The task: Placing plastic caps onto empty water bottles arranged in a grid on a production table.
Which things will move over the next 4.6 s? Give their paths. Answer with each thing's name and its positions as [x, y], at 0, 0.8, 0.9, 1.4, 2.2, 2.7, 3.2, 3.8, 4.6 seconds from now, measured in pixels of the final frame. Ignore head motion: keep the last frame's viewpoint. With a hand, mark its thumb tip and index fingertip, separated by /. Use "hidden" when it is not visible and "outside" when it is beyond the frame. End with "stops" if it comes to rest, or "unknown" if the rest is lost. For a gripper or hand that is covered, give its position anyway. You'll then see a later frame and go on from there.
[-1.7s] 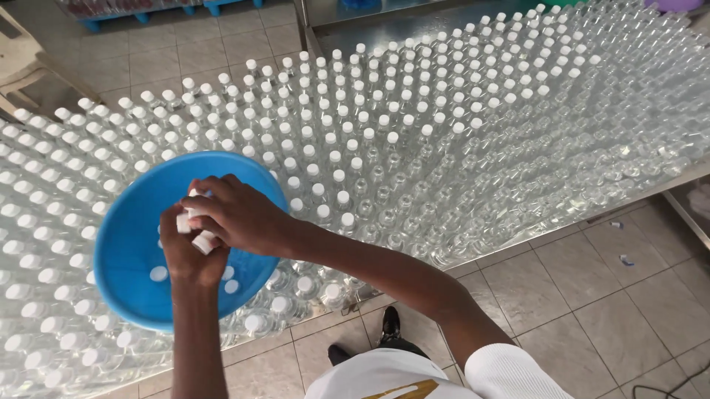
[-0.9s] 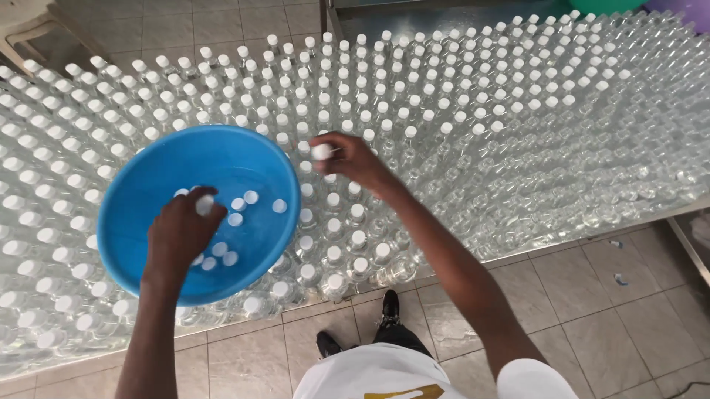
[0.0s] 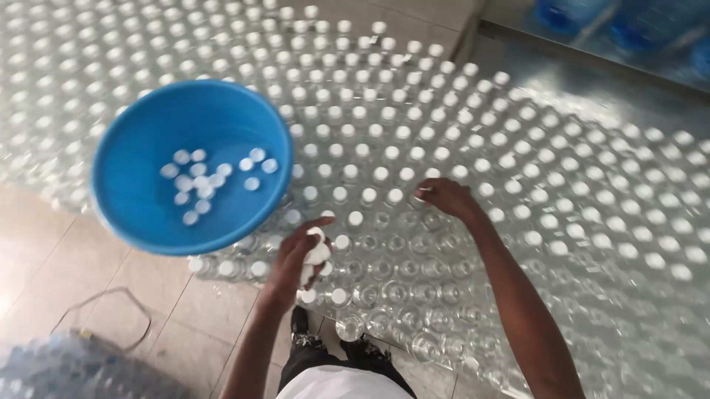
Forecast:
handful of white caps: [315, 253] [344, 280] [345, 280] [311, 275] [311, 277] [309, 295] [330, 301] [315, 310] [307, 303]
white bottle cap: [422, 194] [391, 202] stops
white bottle cap: hidden [334, 258] [338, 256] [398, 215] [401, 217] [399, 227] [372, 235] stops
white bottle cap: hidden hidden hidden hidden hidden hidden hidden [351, 253] [342, 229]
left hand: [317, 236]/[330, 221] [360, 253]/[374, 259] [359, 257]/[372, 263] [312, 240]/[331, 265] [313, 242]/[320, 271] [311, 257]/[316, 287] [318, 257]/[342, 301] [325, 282]/[329, 289] [316, 276]/[319, 287]
right hand: [416, 192]/[417, 190] [358, 269]/[356, 250] [363, 274]/[359, 251] [407, 225]/[409, 209] [401, 215]/[401, 212] [401, 214]/[401, 212] [350, 273]/[347, 253] [380, 228]/[399, 202] [364, 211]/[380, 217]

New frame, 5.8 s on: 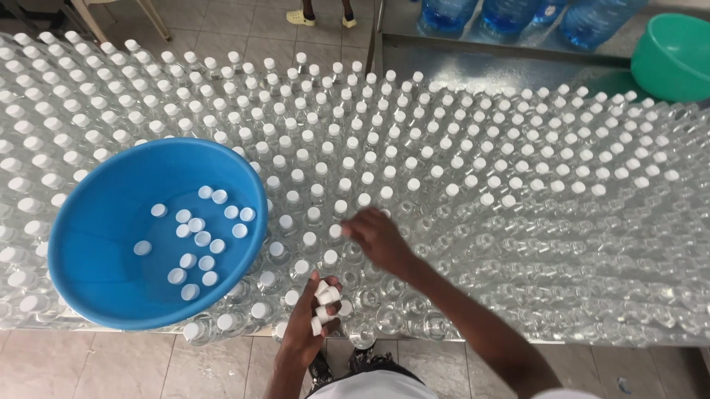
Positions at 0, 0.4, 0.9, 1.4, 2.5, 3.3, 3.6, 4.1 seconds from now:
handful of white caps: [325, 305] [339, 312] [315, 291] [320, 293] [345, 307] [321, 307] [315, 314] [320, 313]
white bottle cap: hidden [342, 285] [378, 240] [381, 241] [358, 235] stops
white bottle cap: hidden hidden hidden hidden [360, 278] [360, 247] stops
left hand: [313, 274]/[335, 282] [339, 278]/[355, 283] [308, 269]/[318, 264] [318, 271]/[323, 264] [346, 273]/[358, 270] [319, 277]/[324, 279] [311, 286]/[318, 285] [321, 285]/[330, 284]
right hand: [348, 229]/[343, 227] [344, 293]/[333, 287] [383, 245]/[376, 226] [378, 240]/[380, 236] [364, 280]/[356, 270] [350, 249]/[350, 245] stops

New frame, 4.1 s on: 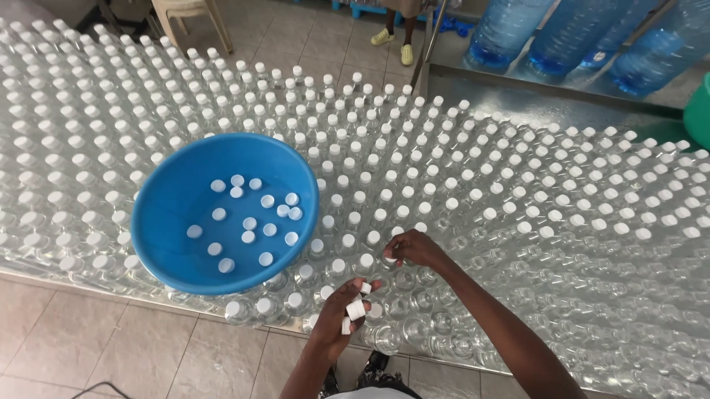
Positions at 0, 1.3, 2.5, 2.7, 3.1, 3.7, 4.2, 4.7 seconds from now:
handful of white caps: [355, 309] [345, 320] [349, 326] [347, 335] [364, 359] [324, 366] [338, 332] [344, 326]
left hand: [360, 282]/[367, 283] [343, 294]/[347, 292] [348, 295]/[360, 290] [342, 297]/[365, 298] [370, 325]/[373, 301] [323, 330]/[338, 327] [328, 309]/[339, 308] [339, 306]/[341, 306]
right hand: [385, 253]/[386, 254] [374, 288]/[376, 273] [377, 283]/[373, 280] [379, 285]/[378, 272] [366, 348]/[366, 335] [400, 308]/[395, 292] [402, 310]/[401, 294] [399, 303]/[397, 299]

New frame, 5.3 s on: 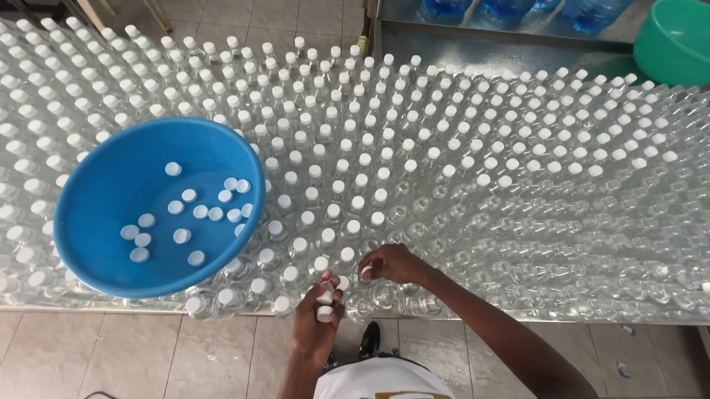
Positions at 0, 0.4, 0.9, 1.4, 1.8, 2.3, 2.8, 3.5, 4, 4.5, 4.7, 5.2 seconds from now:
handful of white caps: [325, 304] [347, 311] [369, 328] [321, 342] hidden hidden hidden [344, 356] hidden hidden hidden hidden
white bottle cap: hidden hidden [390, 309] [376, 292] [356, 311] [364, 304] stops
white bottle cap: hidden hidden hidden hidden hidden hidden hidden hidden [390, 246] [372, 243] stops
left hand: [326, 285]/[327, 274] [345, 293]/[353, 273] [382, 304]/[375, 271] [320, 314]/[328, 307] [362, 313]/[355, 302] [360, 309]/[359, 295] [362, 307]/[364, 291] [359, 330]/[339, 283] [366, 280]/[360, 263] [373, 260]/[371, 248] [372, 260]/[372, 251] [364, 266]/[368, 261]
right hand: [363, 277]/[360, 273] [370, 279]/[360, 260] [395, 316]/[393, 302] [376, 310]/[365, 290] [366, 316]/[356, 303] [364, 312]/[357, 297] [363, 309]/[364, 302] [358, 352]/[352, 332] [389, 257]/[384, 237] [371, 252]/[369, 237] [370, 243]/[368, 238] [368, 244]/[366, 241]

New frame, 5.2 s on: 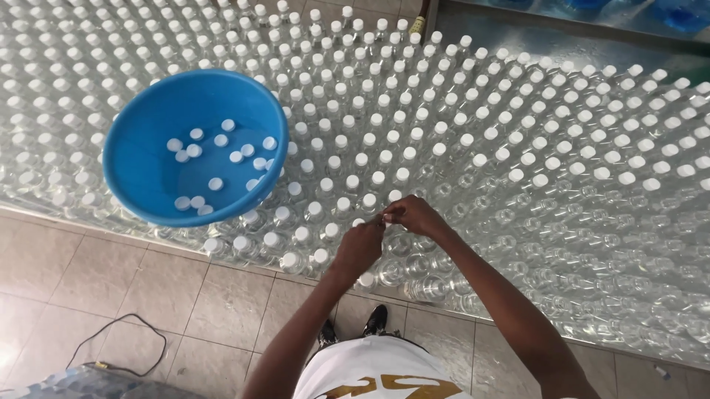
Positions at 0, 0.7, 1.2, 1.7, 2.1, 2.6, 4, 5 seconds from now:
handful of white caps: hidden hidden hidden hidden hidden hidden [202, 157] [177, 124]
left hand: [374, 238]/[379, 236] [387, 232]/[404, 226] [280, 265]/[285, 249] [193, 289]/[201, 276] [179, 165]/[172, 146] [207, 184]/[206, 125] [186, 135]/[212, 143] [173, 115]/[178, 112]
right hand: [381, 218]/[380, 215] [390, 288]/[387, 268] [393, 280]/[394, 262] [389, 274]/[386, 265] [393, 275]/[386, 268] [291, 196]/[278, 158] [205, 170]/[206, 150] [153, 131]/[133, 107]

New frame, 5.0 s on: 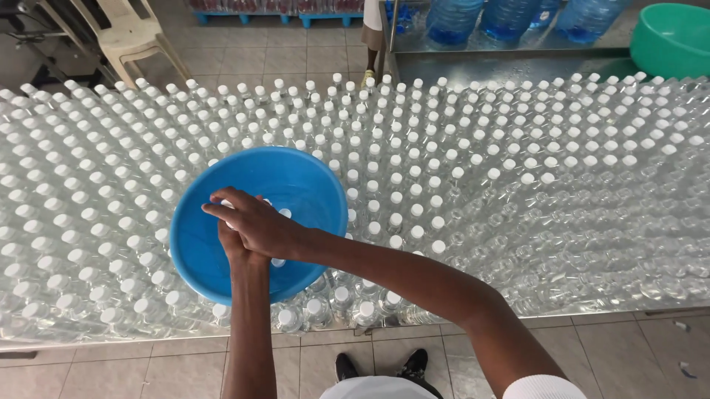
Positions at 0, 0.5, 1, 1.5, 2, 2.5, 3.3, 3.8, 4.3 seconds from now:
handful of white caps: [230, 211] [231, 223] [247, 223] [406, 227] [422, 236] [418, 247] [402, 260] [402, 263] [409, 263]
white bottle cap: hidden [377, 182] [485, 199] [456, 191] [453, 195] [457, 189] stops
left hand: [224, 204]/[230, 199] [211, 210]/[220, 199] [227, 208]/[238, 195] [387, 214]/[398, 204] [405, 225]/[413, 212] [403, 230]/[414, 218] [388, 245]/[400, 236] [389, 249]/[399, 239] [395, 248]/[405, 239]
right hand: [229, 222]/[210, 203] [375, 190]/[371, 166] [482, 205]/[480, 191] [452, 195]/[451, 185] [450, 192]/[445, 190] [453, 228]/[432, 204] [456, 216]/[450, 206] [452, 213]/[447, 214] [451, 214]/[443, 214]

